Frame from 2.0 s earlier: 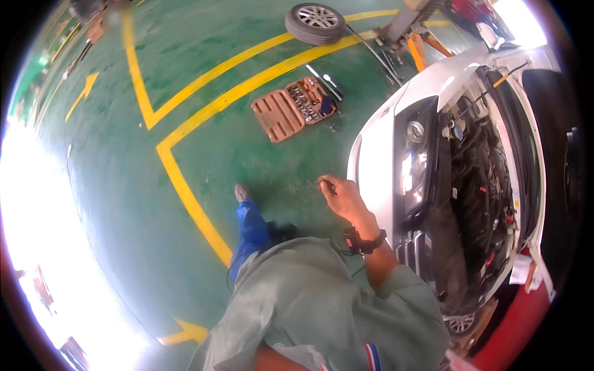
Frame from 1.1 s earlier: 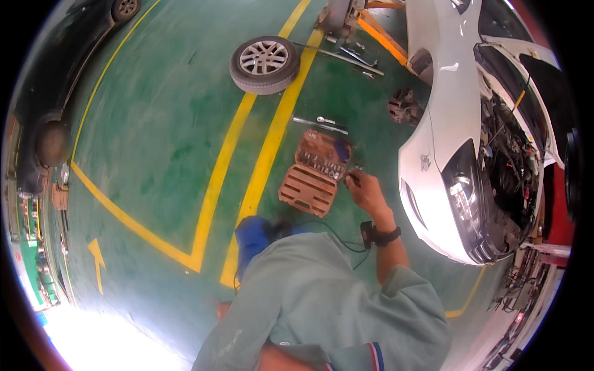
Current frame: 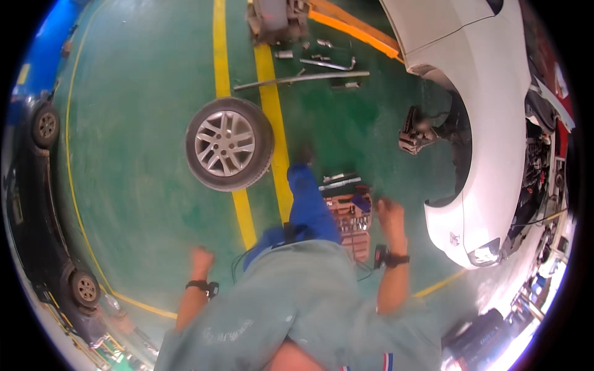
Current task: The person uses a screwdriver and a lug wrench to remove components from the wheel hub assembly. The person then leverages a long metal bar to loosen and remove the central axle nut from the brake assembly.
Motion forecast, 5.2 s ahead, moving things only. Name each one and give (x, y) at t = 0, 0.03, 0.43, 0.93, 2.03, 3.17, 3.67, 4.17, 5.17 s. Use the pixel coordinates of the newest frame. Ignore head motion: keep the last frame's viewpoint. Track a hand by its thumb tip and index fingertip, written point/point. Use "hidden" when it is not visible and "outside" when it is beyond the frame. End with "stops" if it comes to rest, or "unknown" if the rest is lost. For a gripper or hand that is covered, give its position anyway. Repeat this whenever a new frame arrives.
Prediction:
long metal pipe: (302, 78) (302, 78) (302, 78) (302, 78) (330, 70) hidden hidden hidden hidden
L-shaped chrome lug wrench with socket: (329, 65) (329, 65) (329, 65) (329, 65) (352, 68) (265, 274) (216, 257) (215, 278) (273, 348)
left hand: (208, 248)/(202, 243) (212, 248)/(205, 243) (215, 155)/(212, 156) (262, 93)/(256, 91) (276, 86)/(276, 86) unknown
right hand: (384, 203)/(384, 202) (386, 197)/(386, 197) (380, 106)/(378, 109) (332, 71)/(329, 73) (346, 73)/(346, 76) (247, 266)/(242, 269) (209, 255)/(205, 257) (207, 278)/(203, 278) (268, 353)/(267, 347)

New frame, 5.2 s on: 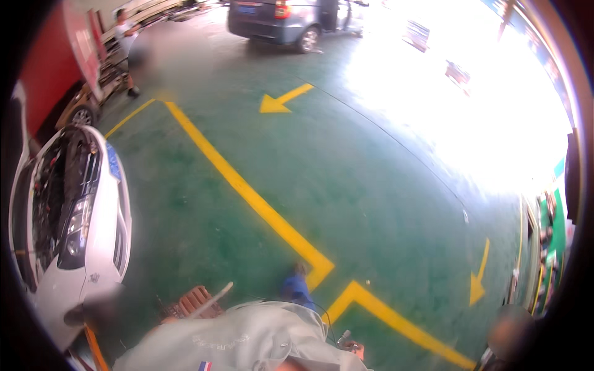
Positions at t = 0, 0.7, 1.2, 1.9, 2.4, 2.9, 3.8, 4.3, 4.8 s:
long metal pipe: hidden hidden hidden hidden hidden (132, 129) (98, 124) (97, 128) (97, 133)
L-shaped chrome lug wrench with socket: (342, 339) (326, 168) (256, 118) (181, 71) (164, 77) (124, 78) (82, 111) (63, 138) (64, 161)
right hand: (348, 347)/(346, 344) (342, 180)/(348, 181) (277, 121)/(275, 123) (198, 76)/(198, 75) (175, 77)/(177, 78) (134, 78)/(136, 77) (88, 111)/(88, 110) (69, 139)/(69, 138) (73, 160)/(72, 160)

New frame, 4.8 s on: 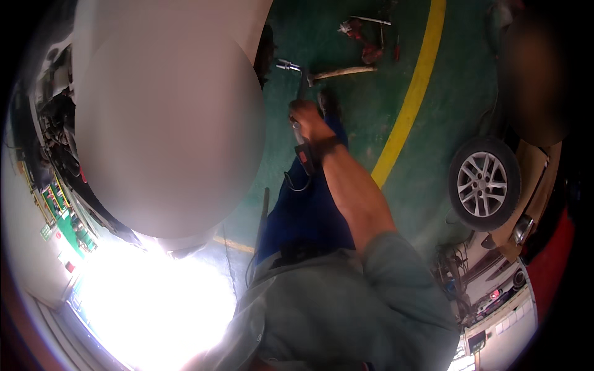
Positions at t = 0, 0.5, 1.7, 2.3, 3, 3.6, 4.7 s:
long metal pipe: (263, 221) hidden hidden hidden (271, 263) (239, 300) (207, 302)
L-shaped chrome lug wrench with socket: (301, 93) (292, 77) (282, 89) (278, 96) (272, 106) (272, 106) (281, 98)
left hand: (245, 299)/(243, 301) (254, 302)/(250, 304) (254, 288)/(251, 289) (258, 283)/(253, 284) (265, 322)/(262, 320) (229, 356)/(223, 350) (194, 366)/(189, 361)
right hand: (293, 119)/(293, 115) (285, 114)/(286, 111) (264, 132)/(267, 137) (264, 130)/(266, 134) (285, 191)/(293, 194) (242, 237)/(245, 242) (218, 216)/(216, 221)

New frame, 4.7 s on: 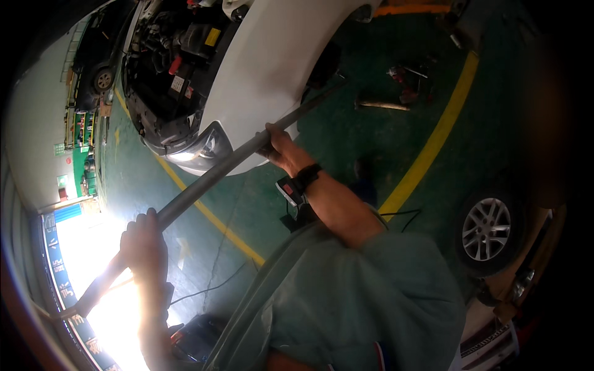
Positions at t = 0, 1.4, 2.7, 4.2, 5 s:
long metal pipe: (218, 173) (235, 187) (248, 202) (250, 217) (267, 220)
L-shaped chrome lug wrench with socket: (336, 87) (336, 86) (332, 91) (334, 103) (340, 125)
left hand: (150, 228)/(151, 216) (161, 299)/(156, 296) (181, 296)/(177, 295) (201, 290)/(199, 289) (235, 269)/(234, 269)
right hand: (267, 124)/(262, 129) (278, 127)/(279, 132) (280, 144)/(279, 148) (268, 177)/(268, 179) (280, 185)/(280, 188)

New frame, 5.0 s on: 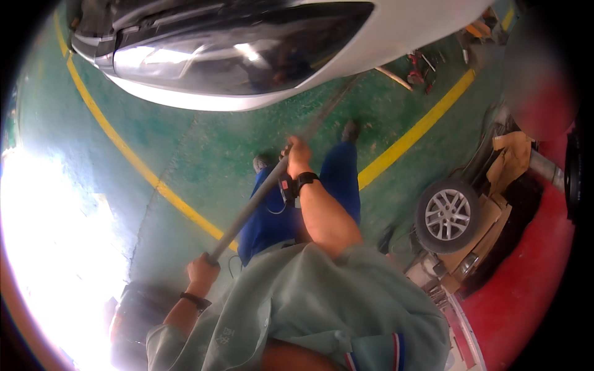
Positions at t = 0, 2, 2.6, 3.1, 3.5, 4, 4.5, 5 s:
long metal pipe: (267, 185) (284, 128) (301, 104) (305, 97) (304, 96) (305, 95) (302, 95) (263, 117)
L-shaped chrome lug wrench with socket: (355, 80) (348, 74) (373, 51) (380, 49) (377, 48) (377, 49) (375, 48) (367, 53)
left hand: (213, 260)/(210, 259) (277, 151)/(264, 144) (262, 142)/(260, 142) (258, 146)/(253, 146) (253, 155)/(249, 156) (247, 162)/(245, 163) (245, 162)/(242, 162) (235, 179)/(230, 177)
right hand: (292, 137)/(291, 141) (346, 103)/(344, 108) (356, 54)/(352, 56) stops

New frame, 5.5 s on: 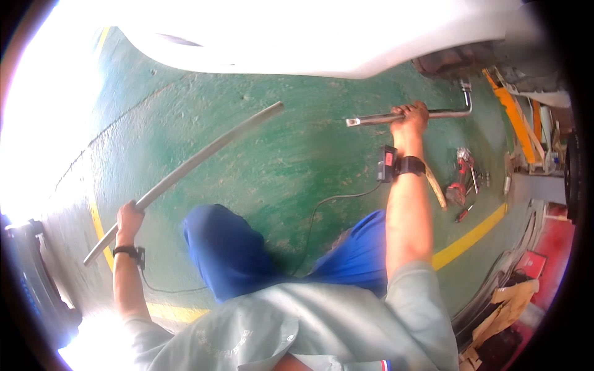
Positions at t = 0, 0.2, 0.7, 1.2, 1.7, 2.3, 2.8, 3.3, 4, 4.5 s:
long metal pipe: (181, 171) (189, 165) (279, 116) stops
L-shaped chrome lug wrench with socket: (416, 115) (417, 117) (417, 111) (421, 114) (417, 118) (419, 117) (433, 116) (422, 114) (412, 123) (409, 111)
left hand: (138, 210)/(135, 208) (150, 200)/(146, 198) (317, 134)/(313, 107) (364, 129)/(350, 125) (352, 132)/(345, 130) (374, 129)/(374, 125) (384, 128)/(374, 126) (376, 135)/(364, 135) (363, 137)/(356, 135) (364, 126)/(356, 124)
right hand: (414, 100)/(414, 109) (417, 105)/(415, 112) (414, 97)/(406, 104) (453, 103)/(443, 103) (464, 101)/(453, 106) (465, 98)/(453, 102) (466, 84)/(455, 92) (457, 81)/(449, 91) (456, 83)/(447, 93) (453, 80)/(444, 86)

